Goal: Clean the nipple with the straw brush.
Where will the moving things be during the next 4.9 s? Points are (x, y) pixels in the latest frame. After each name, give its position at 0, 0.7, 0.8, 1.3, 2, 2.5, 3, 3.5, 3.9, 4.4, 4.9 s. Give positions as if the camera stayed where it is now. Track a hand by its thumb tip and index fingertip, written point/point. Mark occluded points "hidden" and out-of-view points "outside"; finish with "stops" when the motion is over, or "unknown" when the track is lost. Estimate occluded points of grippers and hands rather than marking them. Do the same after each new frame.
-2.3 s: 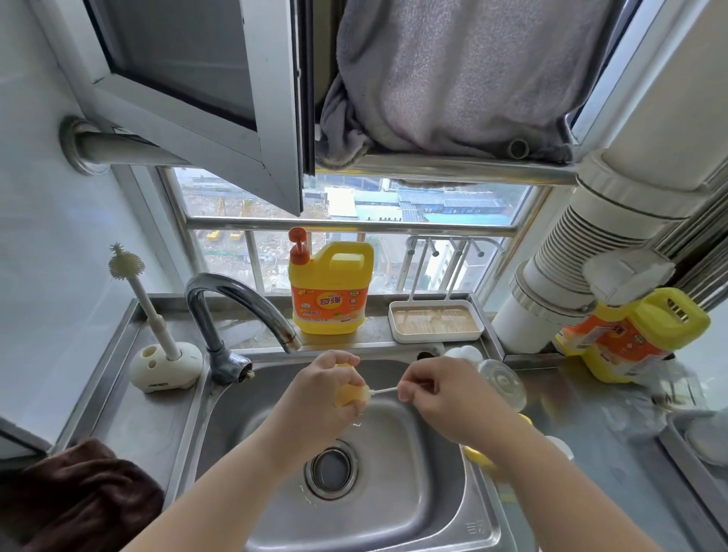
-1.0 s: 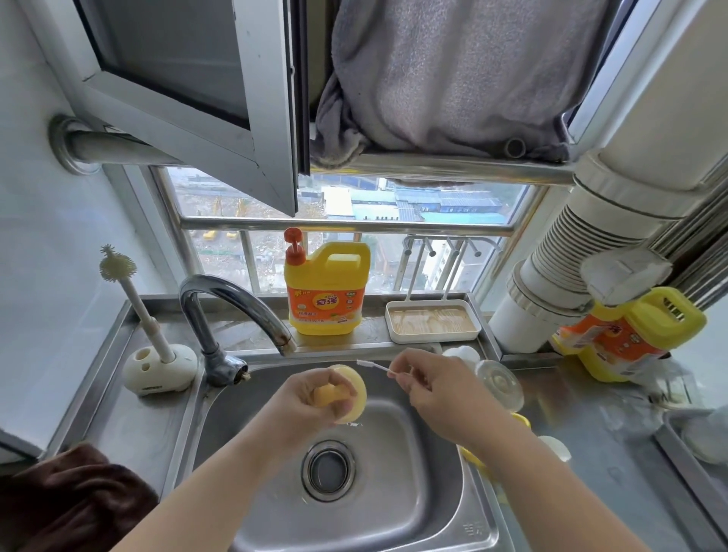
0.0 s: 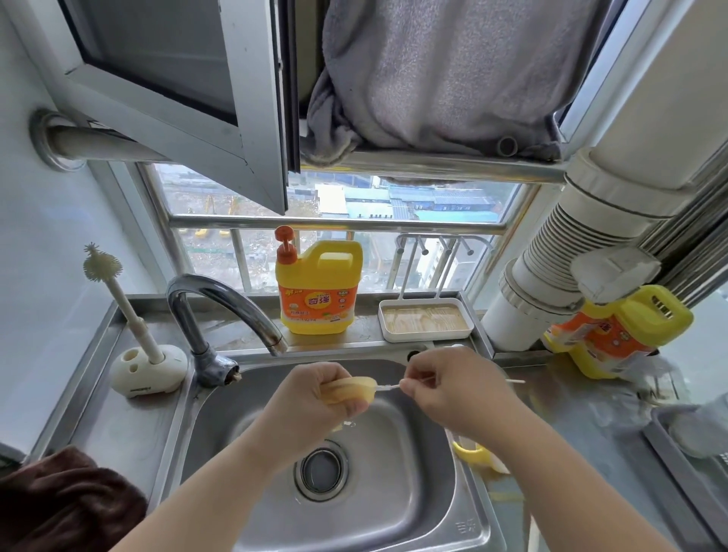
yellow silicone bottle nipple: (349, 392) (359, 387) (352, 381) (348, 376) (350, 374) (357, 376) (359, 373) (358, 377) (356, 369) (361, 377) (362, 370)
thin white straw brush: (395, 387) (418, 375) (415, 375) (400, 377) (383, 369) (388, 367) (393, 366) stops
left hand: (368, 404)/(363, 399) (381, 400)/(371, 394) (375, 390)/(366, 388) (364, 385)/(361, 380) (370, 386)/(368, 382) (381, 389)/(361, 382) (379, 390)/(363, 375) (383, 390)/(379, 377) (381, 382)/(375, 367) (397, 395)/(382, 386) (384, 376)/(378, 371)
right hand: (391, 373)/(394, 381) (384, 374)/(387, 386) (378, 369)/(381, 381) (406, 371)/(404, 382) (382, 362)/(386, 372) (380, 368)/(380, 380) (394, 361)/(395, 371) (380, 364)/(384, 373) (391, 360)/(397, 372) (380, 365)/(385, 377) (394, 363)/(404, 377)

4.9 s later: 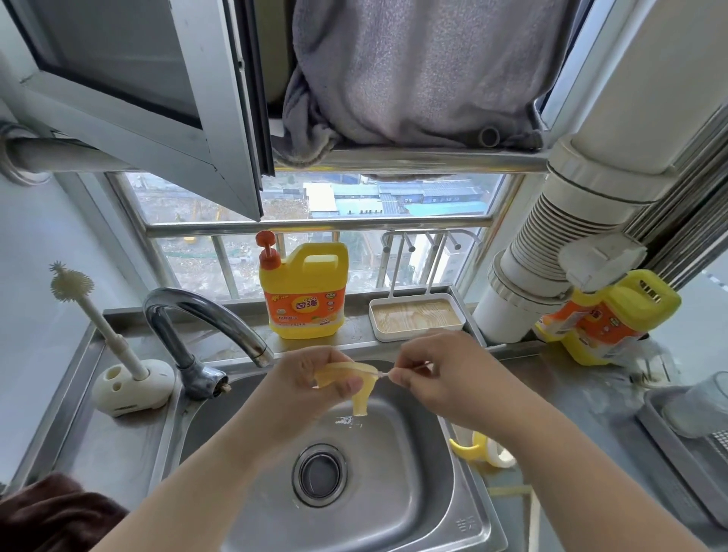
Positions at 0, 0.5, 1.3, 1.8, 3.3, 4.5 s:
thin white straw brush: (384, 374) hidden hidden hidden (392, 378) (402, 377)
left hand: (371, 383)/(366, 378) (389, 410)/(365, 396) (375, 401)/(371, 388) (373, 417)/(375, 393) (373, 406)/(365, 395) (367, 402)/(361, 393)
right hand: (382, 369)/(392, 383) (372, 375)/(380, 386) (378, 376)/(384, 386) (374, 381)/(381, 392) (387, 373)/(397, 385) (402, 375)/(407, 387)

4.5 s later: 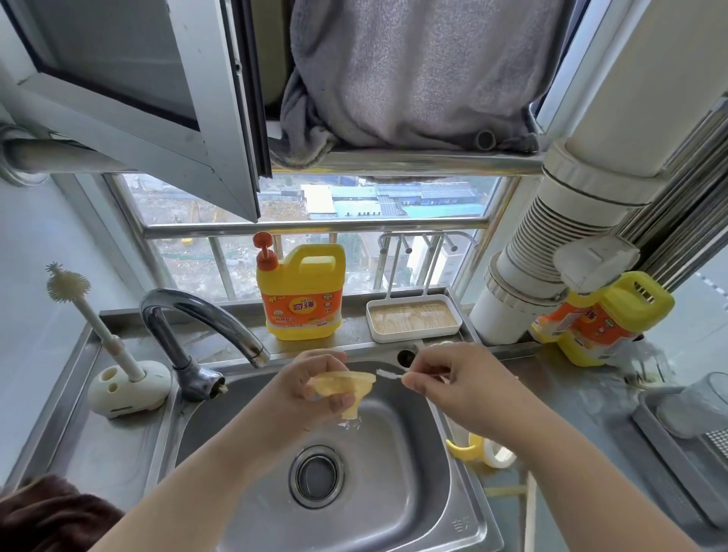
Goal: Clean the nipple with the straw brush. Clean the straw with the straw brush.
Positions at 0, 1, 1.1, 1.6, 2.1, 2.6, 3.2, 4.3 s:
yellow silicone bottle nipple: (344, 386) (332, 391) (337, 393) (352, 405) (359, 416) (399, 447) (499, 515) (505, 529)
thin white straw brush: (398, 377) (379, 398) (381, 419) (381, 404) (383, 407) (434, 461) (554, 521) (562, 504)
left hand: (363, 402)/(357, 393) (349, 413)/(352, 355) (354, 424)/(355, 353) (371, 447)/(369, 361) (379, 458)/(383, 388) (429, 467)/(408, 435) (504, 506)/(501, 492) (521, 502)/(497, 483)
right hand: (398, 375)/(403, 387) (384, 393)/(388, 401) (386, 400)/(380, 410) (386, 391)/(374, 397) (394, 402)/(388, 413) (435, 455)/(434, 467) (558, 524)/(562, 538) (540, 507)/(545, 507)

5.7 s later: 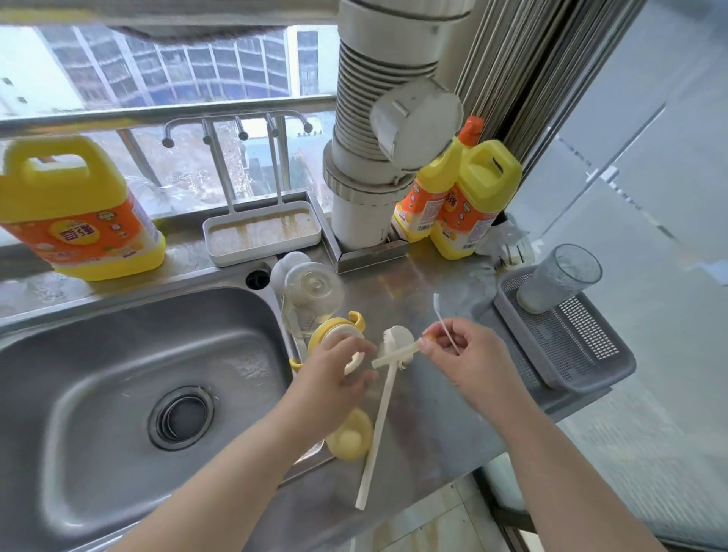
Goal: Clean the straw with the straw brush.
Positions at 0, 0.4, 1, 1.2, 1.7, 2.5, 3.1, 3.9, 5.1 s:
thin white straw brush: (449, 335) (308, 325) (3, 327) outside outside (5, 262) outside outside outside
short yellowish silicone straw: (395, 355) (259, 330) outside outside outside outside outside outside outside
left hand: (374, 370)/(382, 358) (251, 334)/(261, 336) outside outside outside outside outside outside outside
right hand: (418, 341)/(422, 342) (284, 325)/(284, 327) (16, 318)/(9, 327) outside (2, 330)/(3, 343) (4, 239)/(27, 254) outside outside outside

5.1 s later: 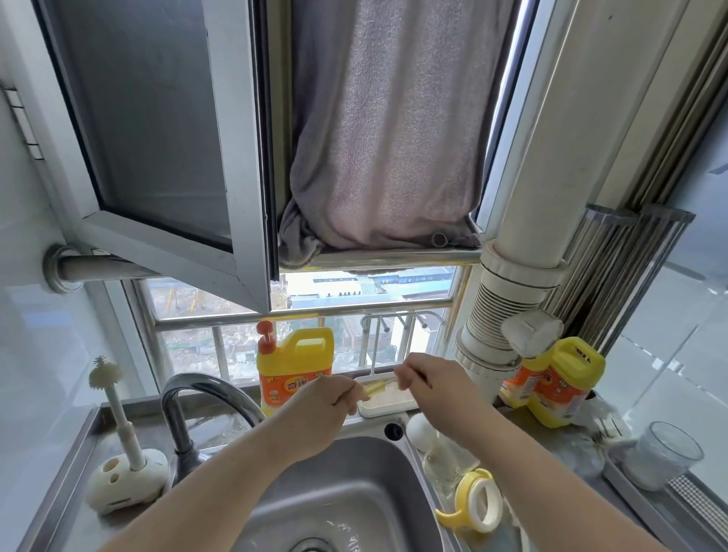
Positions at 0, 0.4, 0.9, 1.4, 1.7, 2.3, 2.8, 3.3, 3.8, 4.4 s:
thin white straw brush: (391, 381) (392, 384) (404, 383) (399, 376) (386, 391) (398, 387) (401, 384) (395, 387) (389, 393) (391, 398)
short yellowish silicone straw: (372, 388) (374, 391) (384, 394) (377, 386) (375, 393) (379, 393) (378, 397) (375, 397) (369, 399) (371, 410)
left hand: (356, 390)/(360, 415) (363, 384)/(370, 408) (366, 393)/(372, 408) (367, 389)/(364, 400) (366, 383)/(372, 404) (368, 391)/(370, 407) (369, 394)/(371, 411) (367, 400)/(366, 415) (371, 403)/(364, 409) (362, 409)/(364, 424)
right hand: (394, 367)/(400, 390) (394, 370)/(401, 391) (402, 369)/(411, 391) (401, 362)/(407, 386) (393, 374)/(404, 396) (396, 376)/(408, 399) (402, 369)/(411, 393) (394, 371)/(407, 397) (392, 377)/(406, 400) (389, 380)/(406, 404)

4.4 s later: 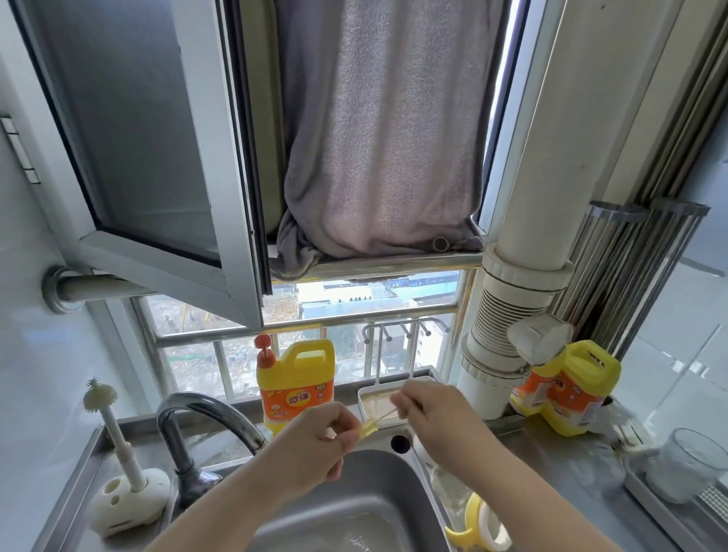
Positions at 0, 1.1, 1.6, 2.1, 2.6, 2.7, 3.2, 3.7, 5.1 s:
thin white straw brush: (387, 415) hidden (363, 411) (369, 410) (373, 439) (395, 440) (380, 391) (379, 386) (350, 401)
short yellowish silicone straw: (366, 428) (358, 423) (347, 423) (346, 425) (320, 407) (299, 403) (339, 395) (340, 391) (340, 403)
left hand: (357, 428)/(359, 443) (347, 416)/(356, 447) (339, 424)/(347, 454) (338, 427)/(343, 456) (319, 399)/(317, 391) (307, 388)/(313, 377) (341, 398)/(357, 394) (336, 394)/(353, 393) (340, 403)/(347, 424)
right hand: (385, 396)/(402, 422) (369, 397)/(384, 421) (364, 393)/(374, 421) (371, 389)/(376, 417) (387, 426)/(394, 465) (412, 424)/(418, 461) (402, 375)/(414, 391) (401, 372)/(416, 390) (363, 380)/(375, 404)

